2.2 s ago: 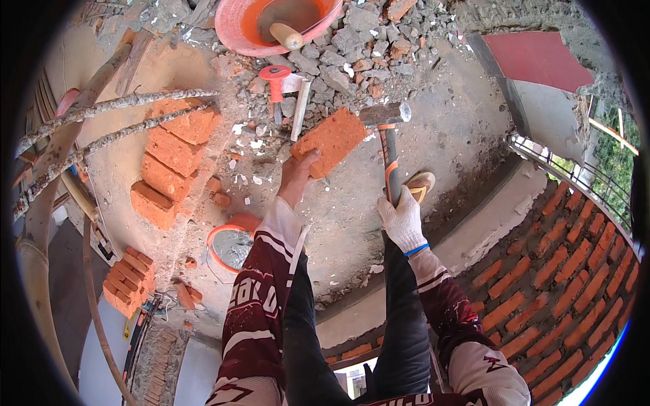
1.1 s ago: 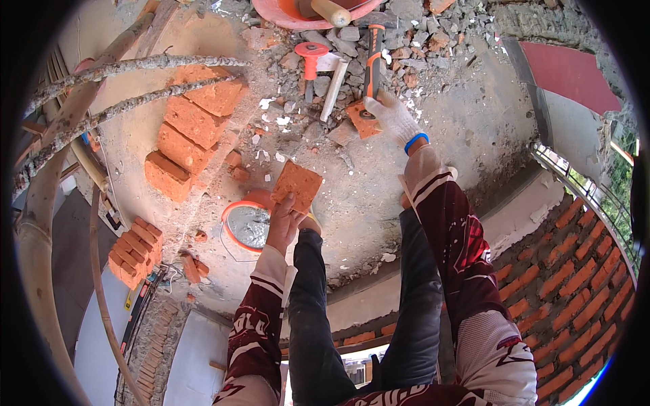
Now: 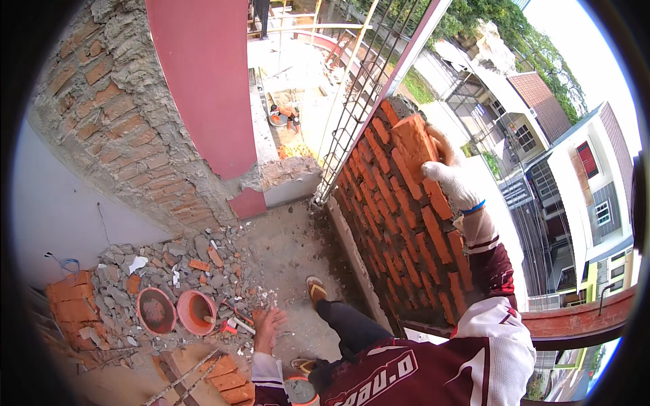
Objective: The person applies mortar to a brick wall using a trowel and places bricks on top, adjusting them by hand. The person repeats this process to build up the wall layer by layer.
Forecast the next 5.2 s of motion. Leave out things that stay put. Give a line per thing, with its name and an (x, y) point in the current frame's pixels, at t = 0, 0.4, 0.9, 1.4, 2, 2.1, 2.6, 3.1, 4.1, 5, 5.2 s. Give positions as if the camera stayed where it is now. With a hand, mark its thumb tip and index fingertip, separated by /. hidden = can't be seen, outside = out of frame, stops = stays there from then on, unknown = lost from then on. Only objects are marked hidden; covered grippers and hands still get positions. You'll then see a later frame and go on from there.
red half brick: (414, 144) (417, 108) (408, 104) (406, 105) (407, 104) (408, 104) (404, 104) (399, 104) hidden hidden hidden
whole red brick: (240, 394) (240, 394) (240, 394) (240, 394) (240, 394) (240, 394) (240, 394) (240, 394) (240, 394) (252, 401) (271, 371)
left hand: (269, 307)/(277, 311) (281, 372)/(282, 375) (271, 350)/(272, 350) (270, 351)/(272, 355) (267, 336)/(269, 340) (273, 340)/(274, 343) (277, 344)/(278, 347) (286, 362)/(284, 362) (291, 391)/(289, 401) (256, 405)/(263, 404) (279, 379)/(286, 376)
right hand: (422, 169)/(424, 133) (418, 110)/(426, 99) (413, 101)/(414, 94) (410, 104)/(415, 94) (409, 103)/(415, 93) (408, 102)/(413, 92) (407, 102)/(412, 92) (402, 95)/(404, 85) (318, 329)/(310, 320) (293, 377)/(292, 370) (276, 365)/(279, 366)

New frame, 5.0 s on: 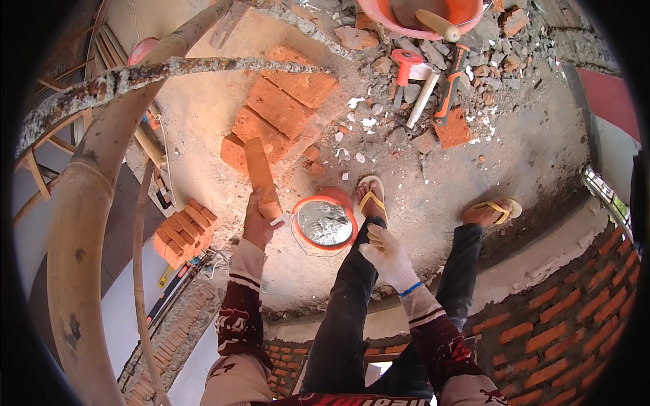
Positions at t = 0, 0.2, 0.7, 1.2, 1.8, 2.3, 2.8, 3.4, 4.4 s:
whole red brick: (262, 178) (364, 200) (438, 239) (432, 256) (517, 297) hidden hidden hidden hidden
whole red brick: (261, 130) (261, 130) (261, 130) (251, 131) (274, 171) (417, 223) (484, 183) (478, 172) (561, 143)
left hand: (259, 188)/(268, 188) (352, 224)/(357, 221) (274, 159)/(284, 172) (244, 148)/(257, 142) (266, 148)/(276, 145) (396, 174)/(381, 177) (453, 132)/(403, 129) (457, 126)/(407, 123) (529, 104)/(479, 80)
right hand: (367, 244)/(374, 225) (389, 212)/(374, 201) (450, 245)/(438, 235) (439, 260)/(436, 245) (525, 310)/(515, 266) unknown

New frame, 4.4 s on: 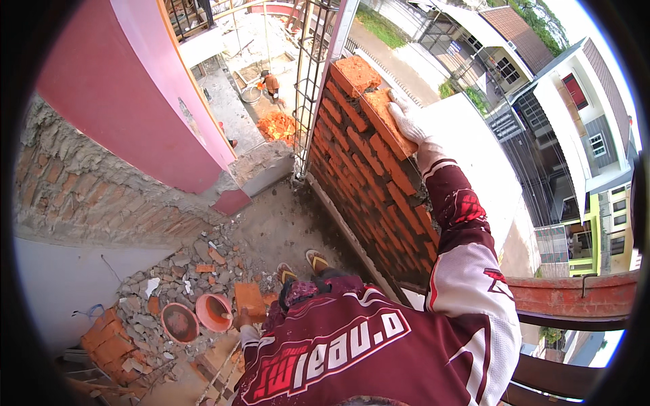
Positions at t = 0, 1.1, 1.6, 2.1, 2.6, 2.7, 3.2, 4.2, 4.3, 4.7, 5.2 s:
whole red brick: (249, 299) (253, 260) (378, 197) (474, 188) (450, 194) (445, 193) (434, 186) (436, 188) (440, 192) (430, 188) (434, 190)
left hand: (242, 305)/(241, 315) (241, 275)/(242, 275) (341, 219)/(350, 214) (283, 241)/(287, 245) (226, 289)/(228, 296) (227, 287)/(229, 293) (243, 269)/(242, 275) (248, 259)/(249, 267) (248, 256)/(249, 265) (243, 276)/(241, 282) (239, 272)/(241, 278)
right hand: (388, 103)/(390, 89) (319, 190)/(320, 172) (418, 200)/(377, 179) (469, 199)/(485, 169) (441, 208)/(458, 174) (436, 209)/(453, 173) (427, 204)/(444, 171) (442, 171)/(447, 154) (448, 166)/(454, 150) (439, 164)/(444, 148) (443, 160)/(449, 146)

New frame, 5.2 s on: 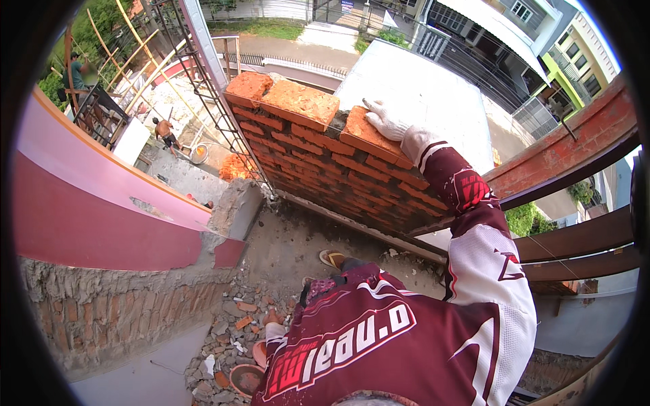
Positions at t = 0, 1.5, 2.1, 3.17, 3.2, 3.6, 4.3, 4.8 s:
left hand: (269, 306)/(274, 310) (265, 311)/(268, 315) (283, 310)/(284, 314) (376, 307)/(365, 323) (378, 307)/(369, 322) (395, 320)/(393, 329) (371, 381)/(383, 378) (372, 388)/(379, 379)
right hand: (365, 107)/(365, 92) (363, 187)/(364, 178) (355, 259)/(360, 256) (389, 266)/(390, 265) (387, 267)/(389, 266) (396, 260)/(398, 260) (431, 245)/(432, 243) (410, 266)/(411, 261)

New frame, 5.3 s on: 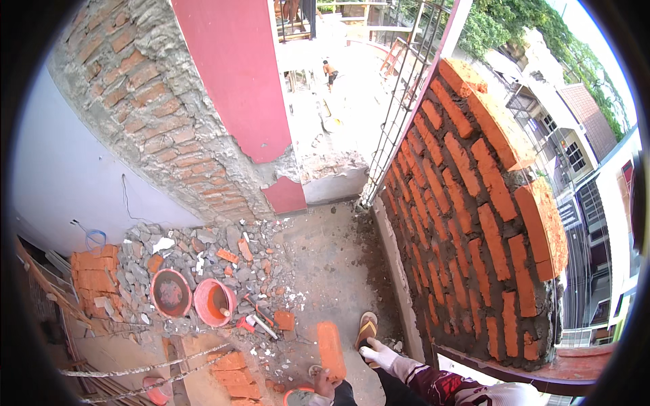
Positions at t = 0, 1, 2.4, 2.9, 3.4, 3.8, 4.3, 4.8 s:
whole red brick: (330, 350) hidden (575, 322) (571, 321) (554, 320) (549, 317) (550, 315) (554, 313)
left hand: (326, 370)/(331, 366) (372, 247)/(365, 232) (314, 256)/(309, 255) (508, 318)/(499, 309) (549, 298)/(524, 302) stops
right hand: (361, 350)/(367, 343) (613, 259)/(597, 219) (548, 341)/(569, 289) (558, 321)/(572, 292) (553, 321)/(560, 313) (566, 279)/(569, 275) (570, 273)/(575, 270) (581, 271)/(590, 266)

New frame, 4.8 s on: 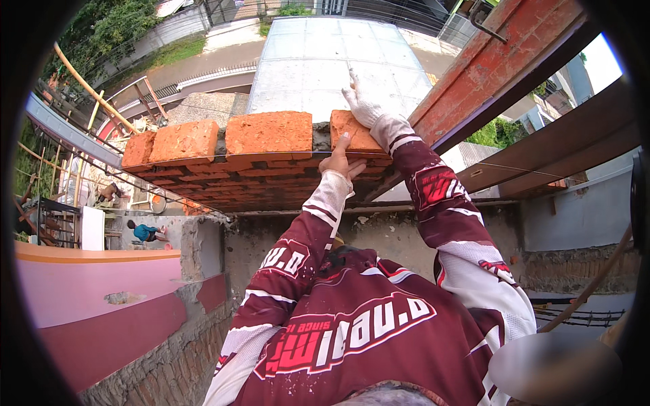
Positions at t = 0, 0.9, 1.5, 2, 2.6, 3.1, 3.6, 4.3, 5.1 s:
whole red brick: (361, 132) (372, 134) (388, 117) (384, 116) (377, 120) (362, 133) stops
left hand: (344, 133)/(343, 148) (302, 216)/(312, 225) (313, 256)/(321, 257) (318, 260)/(326, 259) (316, 269)/(320, 269) (274, 325)/(280, 329) (236, 289)/(238, 294) (244, 199)/(244, 195) (246, 199)/(248, 197)
right hand: (339, 89)/(344, 72) (378, 43)/(379, 33) (369, 58)/(372, 47) (362, 69)/(365, 54) (356, 75)/(357, 61) (314, 89)/(316, 71) (284, 99)/(287, 78) (261, 226)/(258, 218) (260, 210)/(274, 208)

